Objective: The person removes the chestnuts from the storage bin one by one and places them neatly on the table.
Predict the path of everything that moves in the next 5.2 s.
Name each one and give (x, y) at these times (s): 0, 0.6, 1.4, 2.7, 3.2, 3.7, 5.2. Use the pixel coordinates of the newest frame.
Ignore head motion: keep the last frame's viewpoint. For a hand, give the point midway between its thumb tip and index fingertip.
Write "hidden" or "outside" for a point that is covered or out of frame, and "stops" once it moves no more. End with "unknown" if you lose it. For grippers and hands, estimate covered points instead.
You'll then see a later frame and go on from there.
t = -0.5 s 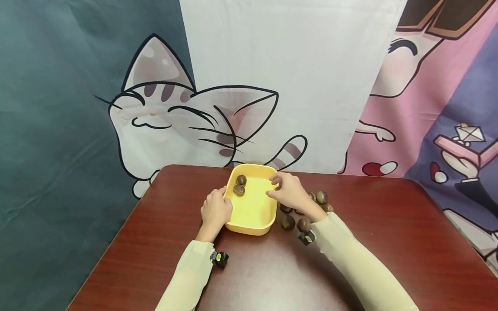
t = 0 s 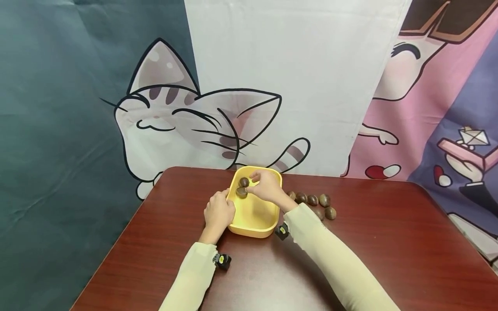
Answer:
brown chestnut: (241, 193) (241, 193) (239, 194) (238, 200) (237, 198) (266, 194) (338, 225)
right hand: (247, 184) (240, 190) (239, 197) (236, 201) (236, 200) (264, 195) (339, 227)

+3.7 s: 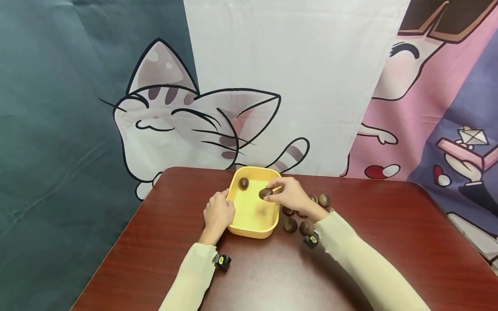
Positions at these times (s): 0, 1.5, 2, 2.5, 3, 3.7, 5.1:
brown chestnut: (265, 194) (338, 225) stops
right hand: (264, 195) (339, 226) (339, 228) (336, 214) (299, 187) (258, 173) (243, 187)

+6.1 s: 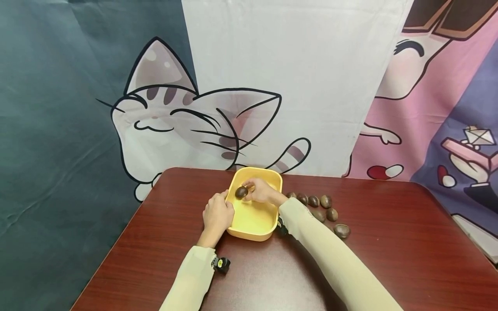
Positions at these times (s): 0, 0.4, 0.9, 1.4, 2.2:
brown chestnut: (241, 192) (240, 195) (243, 191) (287, 184) (337, 194)
right hand: (241, 194) (240, 197) (243, 194) (288, 186) (339, 196)

